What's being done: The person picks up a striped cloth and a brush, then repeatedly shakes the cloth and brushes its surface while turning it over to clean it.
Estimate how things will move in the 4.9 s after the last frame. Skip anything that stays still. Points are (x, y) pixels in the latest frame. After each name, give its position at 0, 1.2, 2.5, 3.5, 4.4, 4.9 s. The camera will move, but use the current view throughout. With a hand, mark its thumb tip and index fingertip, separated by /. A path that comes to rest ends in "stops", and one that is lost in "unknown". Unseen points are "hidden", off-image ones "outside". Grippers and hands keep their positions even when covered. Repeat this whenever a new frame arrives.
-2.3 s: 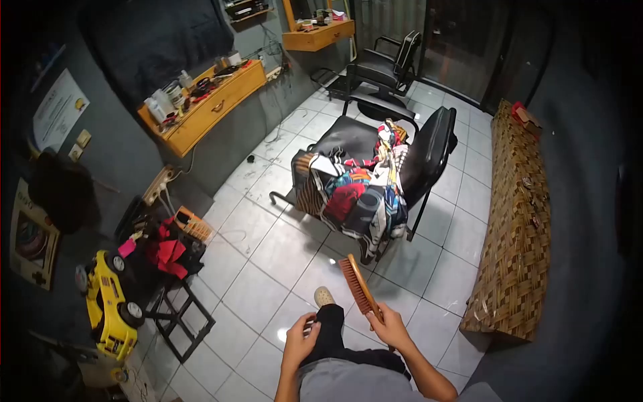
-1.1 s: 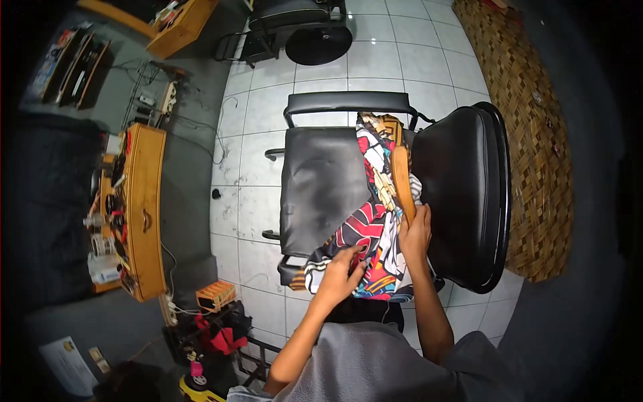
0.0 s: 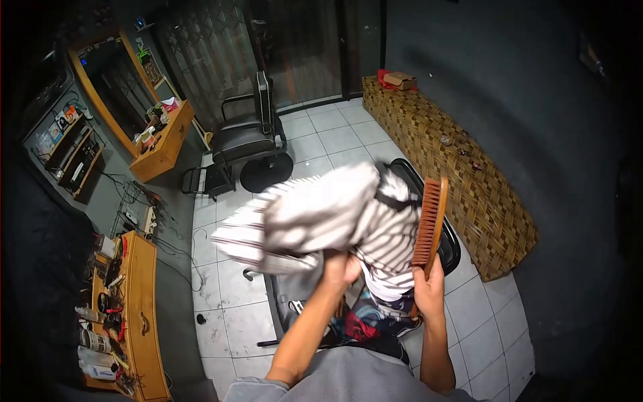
wooden hand brush: (430, 231) (488, 317) hidden hidden hidden outside
striped cloth with black collar: (332, 221) (387, 325) outside outside outside outside
left hand: (334, 231)/(357, 215) (347, 351)/(359, 347) unknown
right hand: (418, 264)/(420, 252) (447, 357)/(447, 339) unknown

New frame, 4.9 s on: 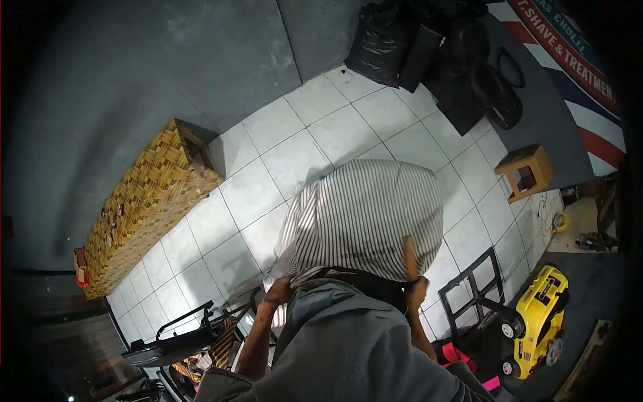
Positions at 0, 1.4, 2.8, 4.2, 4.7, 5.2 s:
wooden hand brush: (411, 261) (413, 230) (460, 236) (392, 213) (413, 230) (372, 235)
striped cloth with black collar: (362, 221) (354, 208) (356, 212) (359, 240) (388, 238) (439, 203)
left hand: (296, 288)/(296, 283) (290, 267)/(287, 261) (294, 232)/(283, 210) (372, 248)/(379, 248) (365, 196)/(363, 181) (421, 153)/(408, 115)
right hand: (410, 280)/(415, 280) (429, 253)/(434, 242) (444, 238)/(455, 225) (383, 267)/(396, 241) (412, 246)/(404, 246) (379, 249)/(381, 242)

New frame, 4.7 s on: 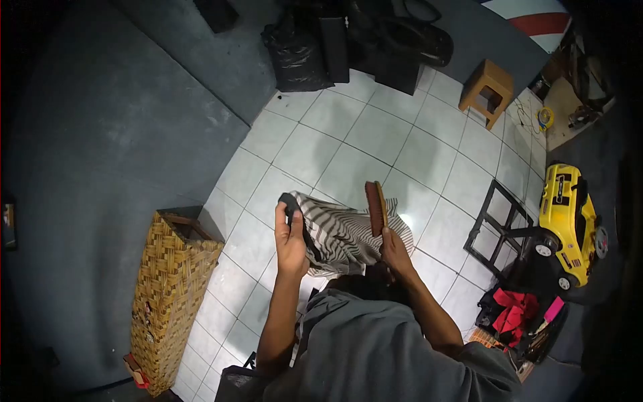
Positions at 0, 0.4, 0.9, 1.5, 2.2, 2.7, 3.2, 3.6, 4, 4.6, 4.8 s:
wooden hand brush: (378, 213) (347, 236) (364, 181) (385, 235) (375, 251) (254, 197) (380, 246) (241, 214) (374, 252) (300, 260) (369, 250)
striped cloth with black collar: (340, 236) (316, 194) (301, 219) (269, 250) (221, 262) (226, 251) (226, 273) (237, 277) (232, 281) (199, 293) (206, 303)
left hand: (298, 211)/(292, 198) (265, 167)/(245, 143) (264, 196)/(240, 182) (241, 245)/(214, 211) (167, 268)/(151, 237) (200, 252)/(200, 244) (173, 266)/(167, 248) (212, 267)/(218, 250) (182, 293)/(175, 271) (153, 290)/(145, 289) (153, 297)/(147, 289)
right hand: (381, 229)/(379, 231) (359, 245)/(360, 237) (373, 224)/(370, 215) (389, 255)/(389, 245) (380, 259)/(386, 255) (295, 231)/(292, 244) (388, 256)/(396, 255) (292, 240)/(290, 249) (390, 255)/(392, 251) (333, 261)/(335, 257) (379, 254)/(385, 251)

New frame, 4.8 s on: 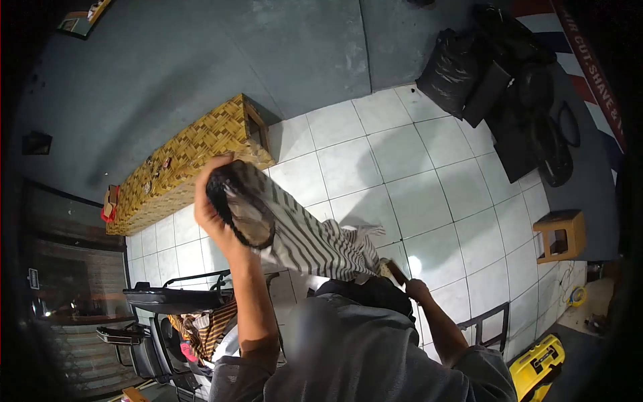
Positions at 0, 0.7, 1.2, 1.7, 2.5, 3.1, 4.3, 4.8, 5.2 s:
wooden hand brush: (396, 272) (370, 251) (313, 237) (389, 200) (394, 197) (393, 272) (379, 210) (402, 222) (369, 230)
striped cloth with black collar: (293, 231) (272, 255) (276, 271) (299, 243) (340, 218) (316, 222) (350, 225) (363, 217) (362, 224)
left hand: (236, 182)/(232, 168) (204, 231)/(201, 214) (221, 233)/(228, 238) (263, 196)/(269, 191) (294, 165)/(295, 147) (251, 146)/(258, 134) (358, 160)/(364, 168) (351, 187)/(361, 165) (335, 189)/(347, 178)
right hand: (400, 282)/(406, 283) (385, 263)/(389, 263) (356, 258)/(359, 267) (400, 240)/(397, 251) (405, 236)/(397, 249) (405, 280)/(409, 281) (386, 253)/(380, 254) (405, 256)/(401, 262) (382, 262)/(386, 260)

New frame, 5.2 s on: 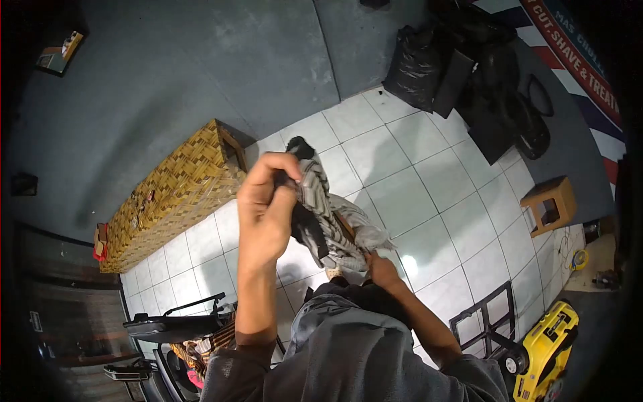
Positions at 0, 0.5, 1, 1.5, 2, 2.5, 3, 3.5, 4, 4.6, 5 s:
wooden hand brush: (350, 232) (390, 196) (392, 270) (328, 260) (365, 206) (365, 250) (319, 213) (385, 177) (364, 239) (353, 211) (396, 177)
striped cloth with black collar: (323, 216) (361, 240) (358, 256) (362, 249) (322, 211) (269, 176) (259, 156) (298, 171) (296, 176) (313, 155) (320, 166)
left hand: (294, 187)/(301, 175) (316, 240)/(326, 231) (296, 263)/(265, 275) (295, 239)/(264, 249) (286, 180)/(271, 180) (255, 142)/(246, 113) (265, 137)/(262, 101) (284, 143)/(282, 111) (276, 136)/(269, 108) (297, 120)/(289, 94) (296, 133)/(282, 110)
right hand: (368, 260)/(372, 258) (395, 243)/(382, 250) (402, 273)/(408, 276) (371, 266)/(377, 274) (388, 237)/(380, 242) (370, 260)/(375, 260) (319, 229)/(322, 228) (373, 221)/(366, 223) (369, 261)/(374, 258) (356, 244)/(363, 243) (372, 224)/(371, 222)

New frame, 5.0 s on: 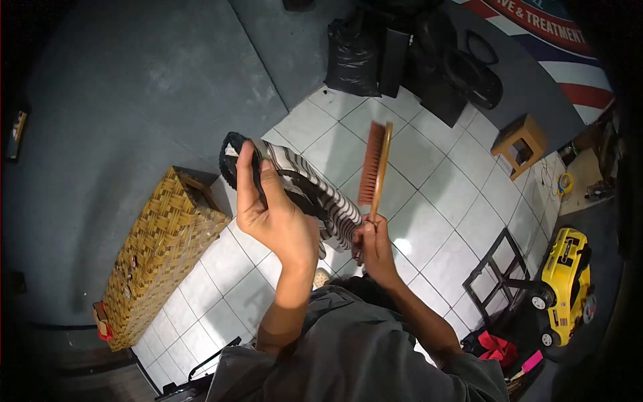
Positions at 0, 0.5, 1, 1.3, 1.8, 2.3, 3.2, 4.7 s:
wooden hand brush: (376, 173) (372, 243) (349, 220) (392, 268) (352, 230) (384, 196) (354, 176) (333, 218)
striped cloth with black collar: (306, 191) (313, 199) (352, 216) (346, 219) (361, 219) (370, 231) (355, 226) (316, 260)
left hand: (270, 163)/(247, 142) (272, 164)/(259, 145) (339, 169)/(344, 149) (295, 151)/(310, 137) (374, 181)/(375, 152) (365, 202)/(369, 191) (332, 185)/(335, 180) (254, 219)/(266, 217)
right hand: (367, 227)/(364, 225) (369, 262)/(376, 259) (367, 247)/(364, 239) (394, 274)/(401, 277) (376, 248)/(369, 252) (399, 235)/(389, 242) (391, 226)/(379, 237) (376, 243)/(369, 258)

